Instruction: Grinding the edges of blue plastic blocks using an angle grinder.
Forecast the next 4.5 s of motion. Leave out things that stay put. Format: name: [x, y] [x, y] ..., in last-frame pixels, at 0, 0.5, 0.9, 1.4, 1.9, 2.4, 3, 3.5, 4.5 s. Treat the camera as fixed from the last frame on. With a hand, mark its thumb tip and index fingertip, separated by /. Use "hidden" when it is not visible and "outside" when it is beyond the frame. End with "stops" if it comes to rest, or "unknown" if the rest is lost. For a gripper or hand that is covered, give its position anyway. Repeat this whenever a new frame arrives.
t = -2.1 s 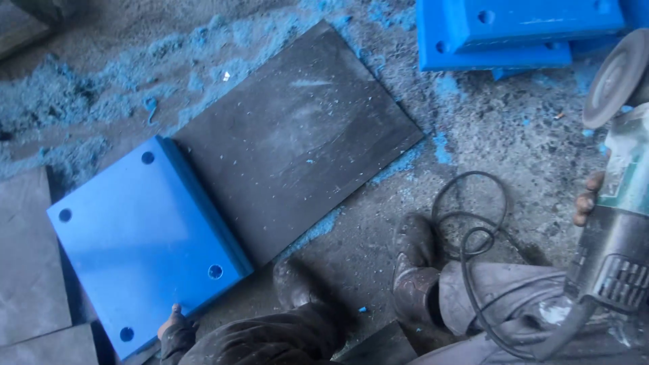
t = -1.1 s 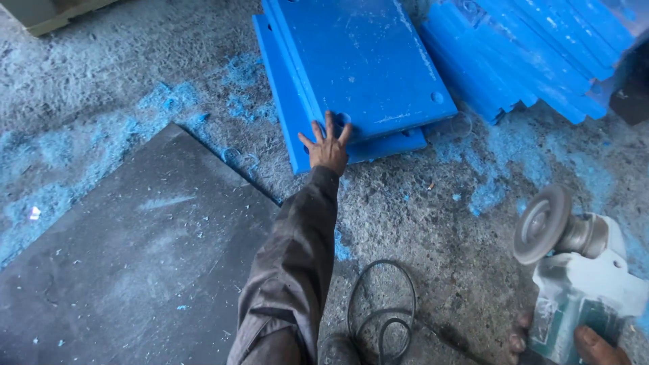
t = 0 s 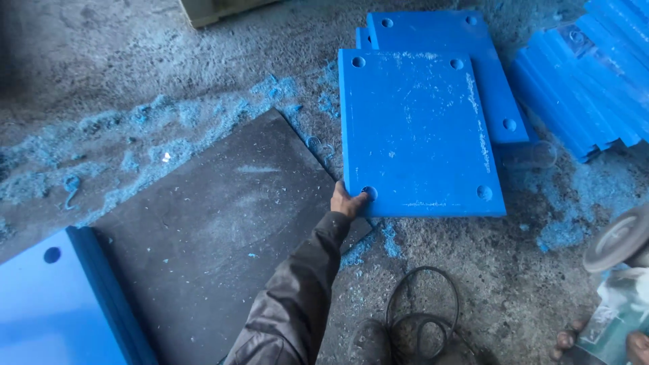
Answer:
blue plastic block with four corner holes: [419, 132] [306, 299] outside outside outside outside outside outside outside
green and white angle grinder: [617, 304] outside outside outside outside outside outside outside outside
left hand: [363, 195]/[344, 183] [228, 289]/[199, 259] outside outside outside outside outside outside outside
right hand: [619, 320]/[580, 310] outside/[585, 335] outside/[605, 363] outside/[521, 363] outside outside outside outside outside

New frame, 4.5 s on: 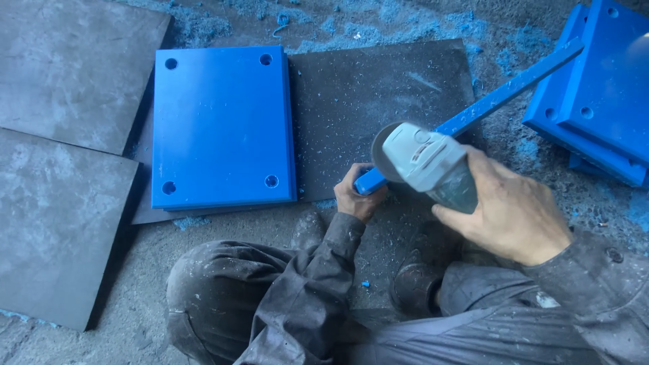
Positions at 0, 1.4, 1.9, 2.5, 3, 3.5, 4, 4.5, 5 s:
blue plastic block with four corner holes: [469, 119] [459, 134] [461, 136] [482, 117] [448, 140] [446, 142] [450, 141] [448, 131] [450, 129]
green and white angle grinder: [434, 169] [554, 103] [571, 96] [472, 152] [602, 68] [626, 60] [638, 56] [646, 27] outside
left hand: [386, 186]/[374, 165] [383, 189]/[374, 171] [383, 188]/[374, 172] [382, 187]/[373, 175] [382, 188]/[373, 178] [381, 189]/[371, 176] [380, 190]/[371, 180] [374, 188]/[363, 179] [374, 188]/[363, 178]
right hand: [435, 213]/[459, 151] [540, 149]/[589, 113] [552, 141]/[602, 108] [479, 192]/[501, 144] [578, 115]/[634, 81] [602, 105]/outside [617, 93]/outside [620, 69]/outside [637, 70]/outside

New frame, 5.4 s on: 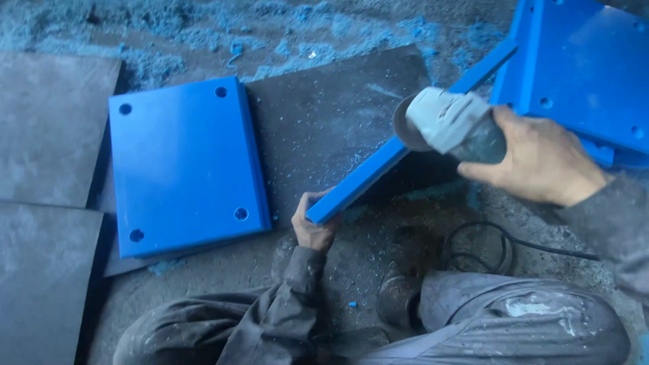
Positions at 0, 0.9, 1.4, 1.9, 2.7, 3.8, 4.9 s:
blue plastic block with four corner holes: [390, 154] [412, 143] [384, 168] [379, 179] [396, 140] [404, 165] [375, 206]
green and white angle grinder: [456, 127] [589, 54] [504, 113] [355, 148] hidden [620, 2] [349, 181]
left hand: [337, 208]/[328, 196] [342, 209]/[333, 195] [342, 215]/[330, 199] [342, 208]/[326, 196] [337, 207]/[324, 192] [355, 225]/[342, 207] [355, 216]/[338, 202]
right hand: [464, 175]/[491, 133] [566, 86]/[624, 48] [514, 147]/[532, 70] [346, 166]/[348, 119] unknown

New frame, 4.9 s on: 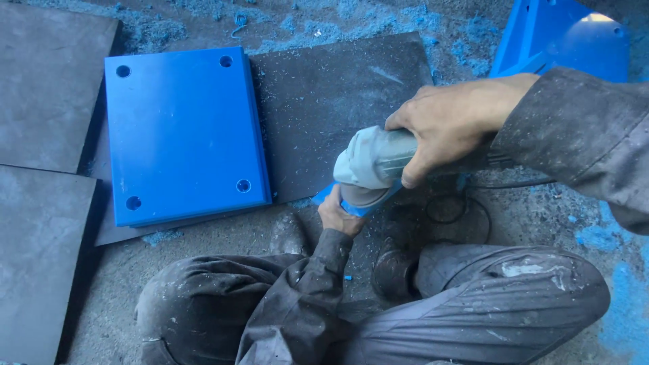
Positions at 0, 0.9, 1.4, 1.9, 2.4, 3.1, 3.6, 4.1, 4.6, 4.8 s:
blue plastic block with four corner holes: [390, 193] [440, 140] [474, 150] [528, 101] [567, 101] [536, 110] [442, 141] [415, 148] [423, 142] [434, 139]
green and white angle grinder: [385, 160] outside outside outside [646, 254] outside outside [581, 127] [598, 109] [643, 98]
left hand: [369, 201]/[352, 186] [366, 198]/[344, 184] [443, 119]/[434, 65] [458, 129]/[451, 81] [506, 108]/[507, 71] [470, 127]/[445, 100] [373, 157]/[346, 129] [368, 154]/[348, 141] stops
right hand: [417, 184]/[402, 128] outside outside/[633, 213] outside/[643, 221] outside/[629, 240] outside outside/[644, 199] [580, 163]/[626, 124] [592, 146]/outside [607, 142]/outside

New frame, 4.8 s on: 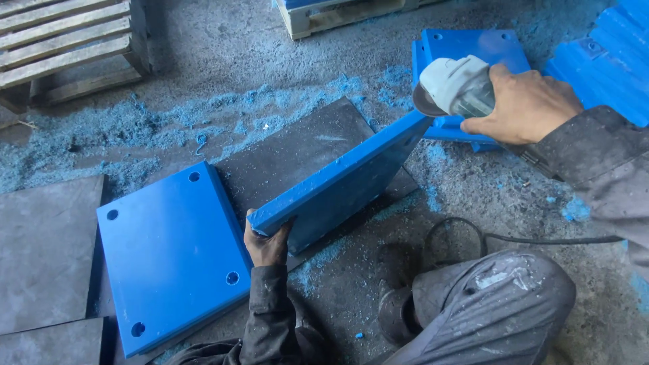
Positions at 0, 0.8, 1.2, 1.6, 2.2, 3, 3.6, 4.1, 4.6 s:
blue plastic block with four corner holes: [343, 182] [346, 179] [342, 185] [322, 196] [313, 205] [325, 188] [327, 199] [337, 184] [338, 188]
green and white angle grinder: [467, 91] [493, 83] [465, 108] [363, 160] [316, 173] [391, 137] [345, 158] [473, 90] [450, 103]
right hand: [460, 134]/[494, 88] [488, 130]/[526, 84] [465, 146]/[502, 94] [379, 201]/[394, 140] [333, 220]/[338, 157] [410, 184]/[415, 132] [368, 193]/[382, 140] [473, 135]/[510, 81] [461, 144]/[486, 89]

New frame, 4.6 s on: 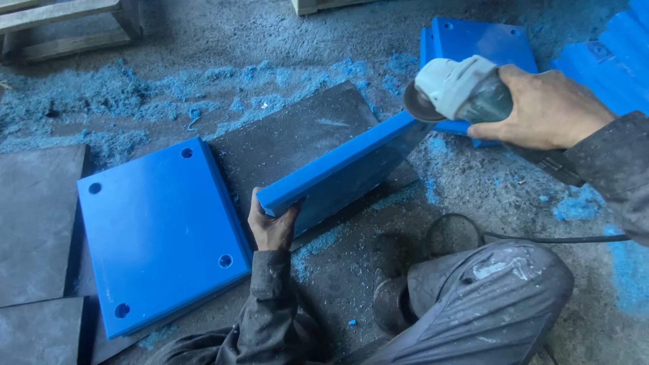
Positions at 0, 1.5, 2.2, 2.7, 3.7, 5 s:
blue plastic block with four corner holes: [347, 172] [369, 164] [369, 161] [370, 166] [367, 171] [349, 183]
green and white angle grinder: [469, 93] [418, 71] [576, 139] [574, 161] [570, 203] [497, 96]
left hand: [295, 200]/[281, 196] [312, 202]/[298, 197] [308, 208]/[272, 200] [309, 217]/[277, 209] [342, 202]/[313, 191] [295, 234]/[273, 222]
right hand: [476, 136]/[505, 82] [410, 57]/[414, 38] [578, 103]/[583, 86] unknown

